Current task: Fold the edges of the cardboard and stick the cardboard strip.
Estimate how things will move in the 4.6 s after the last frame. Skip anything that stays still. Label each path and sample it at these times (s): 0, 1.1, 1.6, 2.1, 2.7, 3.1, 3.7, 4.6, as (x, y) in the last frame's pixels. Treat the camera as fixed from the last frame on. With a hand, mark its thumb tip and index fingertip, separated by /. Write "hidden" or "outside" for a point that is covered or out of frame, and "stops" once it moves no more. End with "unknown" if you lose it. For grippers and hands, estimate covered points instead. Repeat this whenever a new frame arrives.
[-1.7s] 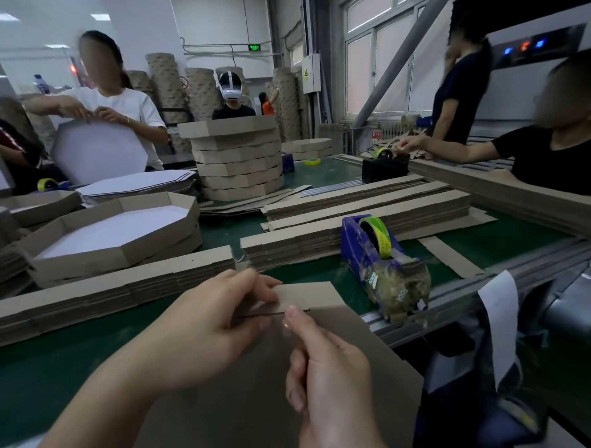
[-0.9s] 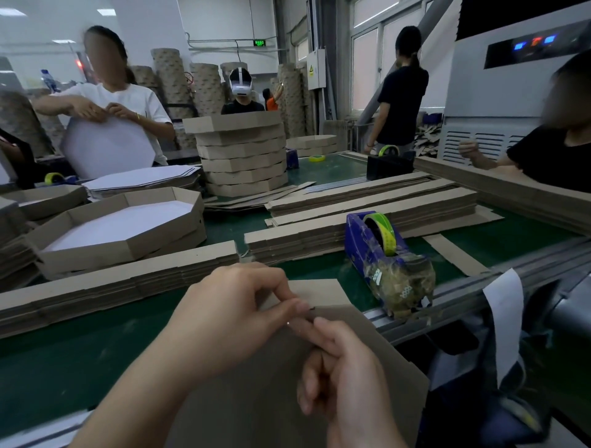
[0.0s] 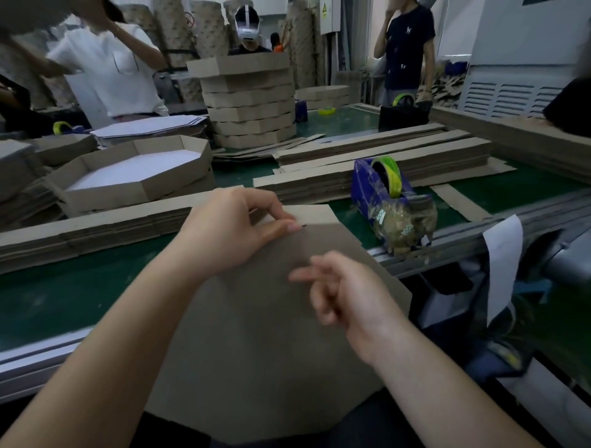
octagonal cardboard tray: (263, 328) (275, 316) (289, 291) (280, 303) (272, 302) (278, 303) (284, 301) (285, 309)
piece of clear tape: hidden hidden hidden hidden hidden hidden (424, 217) (321, 225)
left hand: (304, 221)/(296, 222) (294, 238)/(301, 194) (266, 238)/(277, 202) (295, 235)/(311, 224) (293, 237)/(295, 231) (295, 237)/(295, 231) (301, 236)/(301, 228) (301, 235)/(309, 227)
right hand: (307, 256)/(288, 283) (339, 219)/(340, 237) (341, 199)/(324, 194) (315, 211)/(301, 212) (407, 164)/(401, 172) (407, 187)/(407, 195) (429, 213)/(431, 230) (317, 232)/(308, 246)

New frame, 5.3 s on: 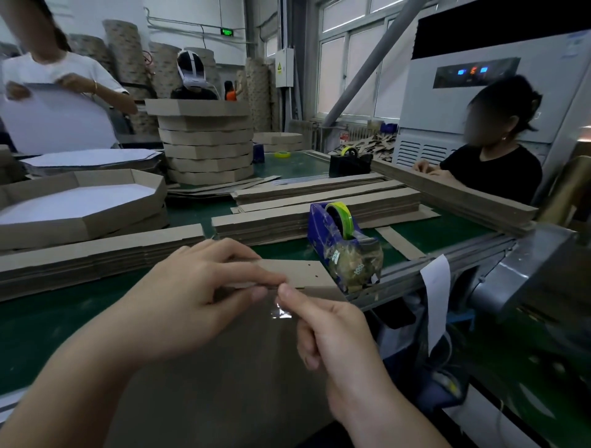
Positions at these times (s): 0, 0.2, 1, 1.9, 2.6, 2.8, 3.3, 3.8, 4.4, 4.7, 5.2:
octagonal cardboard tray: (235, 374) (225, 375) (219, 363) (256, 337) (231, 351) (226, 346) (228, 341) stops
piece of clear tape: hidden hidden hidden hidden hidden hidden hidden hidden (375, 264) (352, 244) (281, 267)
left hand: (264, 287)/(296, 275) (287, 270)/(278, 281) (268, 305)/(280, 261) (247, 303)/(260, 250) (283, 286)/(293, 283) (274, 285)/(286, 280) (275, 284)/(289, 278) (271, 287)/(287, 280) (272, 286)/(285, 279) (276, 286)/(280, 286) (267, 285)/(273, 284)
right hand: (276, 289)/(276, 322) (272, 292)/(263, 311) (313, 254)/(306, 239) (326, 260)/(315, 257) (304, 254)/(285, 258) (341, 223)/(329, 227) (359, 232)/(360, 240) (362, 226)/(363, 229) (379, 264)/(392, 280) (352, 249)/(351, 256) (284, 287)/(269, 305)

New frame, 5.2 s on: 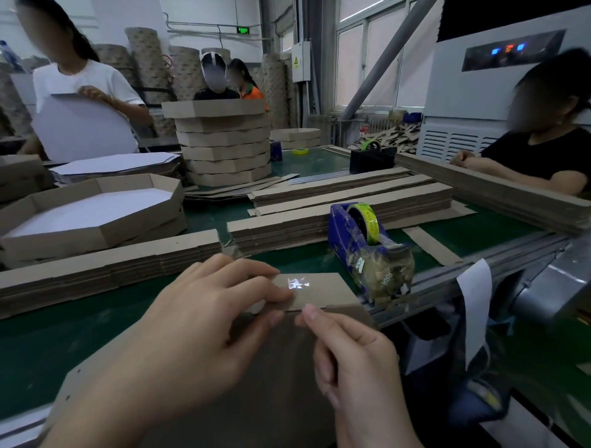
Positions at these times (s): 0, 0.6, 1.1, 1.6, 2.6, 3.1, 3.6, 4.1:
octagonal cardboard tray: (240, 379) (237, 380) (232, 380) (227, 383) (247, 379) (236, 375) (240, 375) (242, 373)
piece of clear tape: (298, 288) (296, 310) (299, 315) hidden hidden hidden hidden hidden
left hand: (282, 312)/(290, 307) (293, 298)/(308, 299) (308, 310)/(287, 311) (284, 360)/(282, 306) (285, 308)/(302, 293) (285, 303)/(302, 294) (288, 301)/(305, 290) (288, 298)/(306, 288)
right hand: (303, 315)/(286, 332) (290, 329)/(278, 348) (308, 329)/(281, 360) (335, 282)/(327, 271) (302, 274)/(303, 279) (382, 222)/(377, 227) (385, 235)/(385, 241) (411, 264)/(414, 274)

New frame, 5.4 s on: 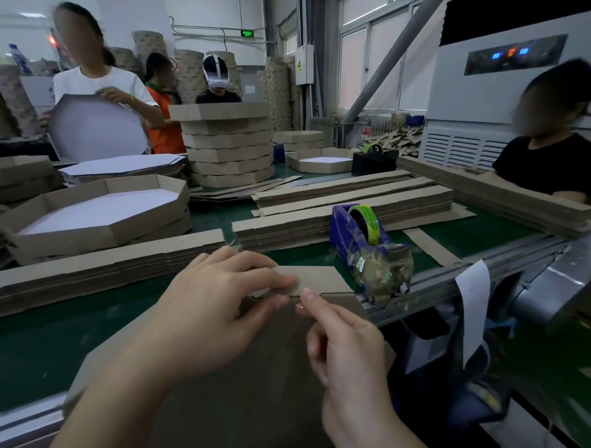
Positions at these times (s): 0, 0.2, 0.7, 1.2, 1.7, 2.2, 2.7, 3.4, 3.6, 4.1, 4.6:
octagonal cardboard tray: (240, 369) (241, 370) (237, 372) (237, 377) (237, 369) (229, 361) (209, 341) (205, 307) (205, 312) (212, 314) (211, 298)
long cardboard strip: (347, 204) (347, 204) (347, 204) (347, 204) (347, 204) (347, 204) (347, 204) (349, 204) (345, 201) (311, 177) (402, 106)
piece of clear tape: (299, 293) (297, 298) (296, 298) hidden hidden hidden hidden (206, 265) (208, 266) (213, 265) hidden
left hand: (288, 296)/(300, 284) (284, 299)/(286, 277) (308, 285)/(288, 291) (301, 311)/(290, 295) (293, 296)/(282, 302) (289, 315)/(276, 307) (264, 281)/(244, 262) (240, 271)/(224, 253) (241, 272)/(222, 254) (248, 271)/(241, 242) (203, 240)/(212, 203)
right hand: (299, 290)/(290, 317) (297, 293)/(288, 323) (288, 309)/(281, 331) (350, 289)/(333, 327) (304, 279)/(302, 261) (300, 290)/(297, 270) (272, 223)/(272, 237) (273, 230)/(263, 215) (267, 227)/(259, 209) (242, 175)/(228, 145) (266, 53)/outside

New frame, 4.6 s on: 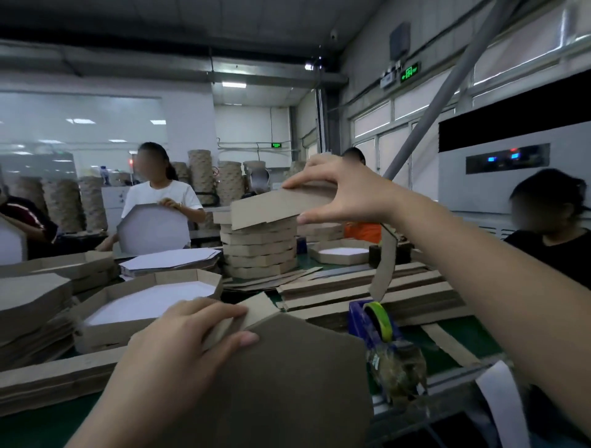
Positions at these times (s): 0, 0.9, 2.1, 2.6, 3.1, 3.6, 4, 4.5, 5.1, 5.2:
octagonal cardboard tray: (254, 383) outside outside outside (290, 444) (289, 425) (294, 424) (293, 424) (295, 430) (293, 431)
long cardboard strip: (388, 236) (523, 291) (374, 380) (369, 391) (374, 391) (343, 371) stops
piece of clear tape: hidden hidden hidden hidden hidden hidden hidden (403, 332) (417, 370) (415, 359)
left hand: (254, 341)/(256, 311) (264, 393)/(273, 352) (199, 435)/(210, 399) (293, 397)/(300, 380) (296, 389)/(307, 384) (296, 381)/(305, 376) (301, 382)/(309, 377) stops
right hand: (294, 217)/(280, 185) (415, 309)/(369, 259) (300, 402)/(277, 354) (299, 409)/(275, 361) (312, 382)/(298, 346) (397, 326)/(411, 343) (395, 331)/(401, 335) (404, 323)/(407, 327) (419, 364)/(419, 374) (418, 364)/(417, 367)

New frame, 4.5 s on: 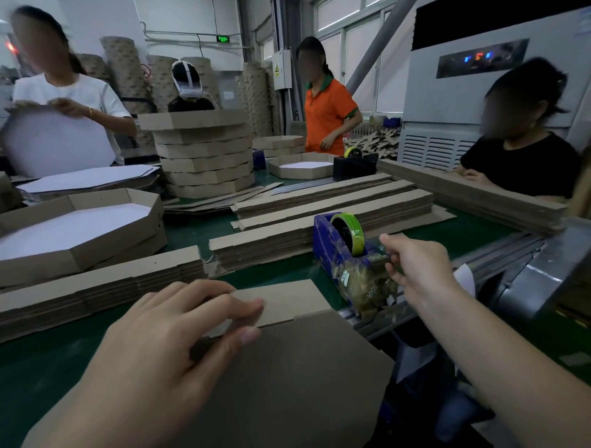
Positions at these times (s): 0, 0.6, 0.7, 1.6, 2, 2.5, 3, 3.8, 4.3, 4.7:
octagonal cardboard tray: (245, 383) (247, 391) (245, 393) (239, 395) (233, 399) (240, 397) (239, 397) (231, 412) (227, 434) (246, 431)
long cardboard strip: (309, 297) (313, 300) (311, 300) (307, 298) (307, 301) (312, 302) (313, 302) (314, 304) (307, 301) (280, 293)
piece of clear tape: (377, 247) (391, 285) (388, 274) (354, 297) (279, 326) (279, 329) (283, 331) (278, 338) hidden hidden
left hand: (251, 330)/(267, 315) (253, 332)/(267, 316) (253, 332)/(267, 316) (256, 326)/(267, 310) (253, 334)/(270, 312) (259, 343)/(252, 328) (250, 344)/(279, 328) (292, 321)/(270, 330) (287, 338)/(273, 307) (272, 334)/(255, 277)
right hand: (379, 236)/(381, 241) (392, 279)/(393, 290) (391, 279)/(391, 282) (377, 310)/(363, 291) (288, 337)/(276, 327) (278, 337)/(269, 347) (282, 331)/(271, 352) (274, 341)/(277, 358) (331, 298)/(324, 308) (295, 278)/(287, 273)

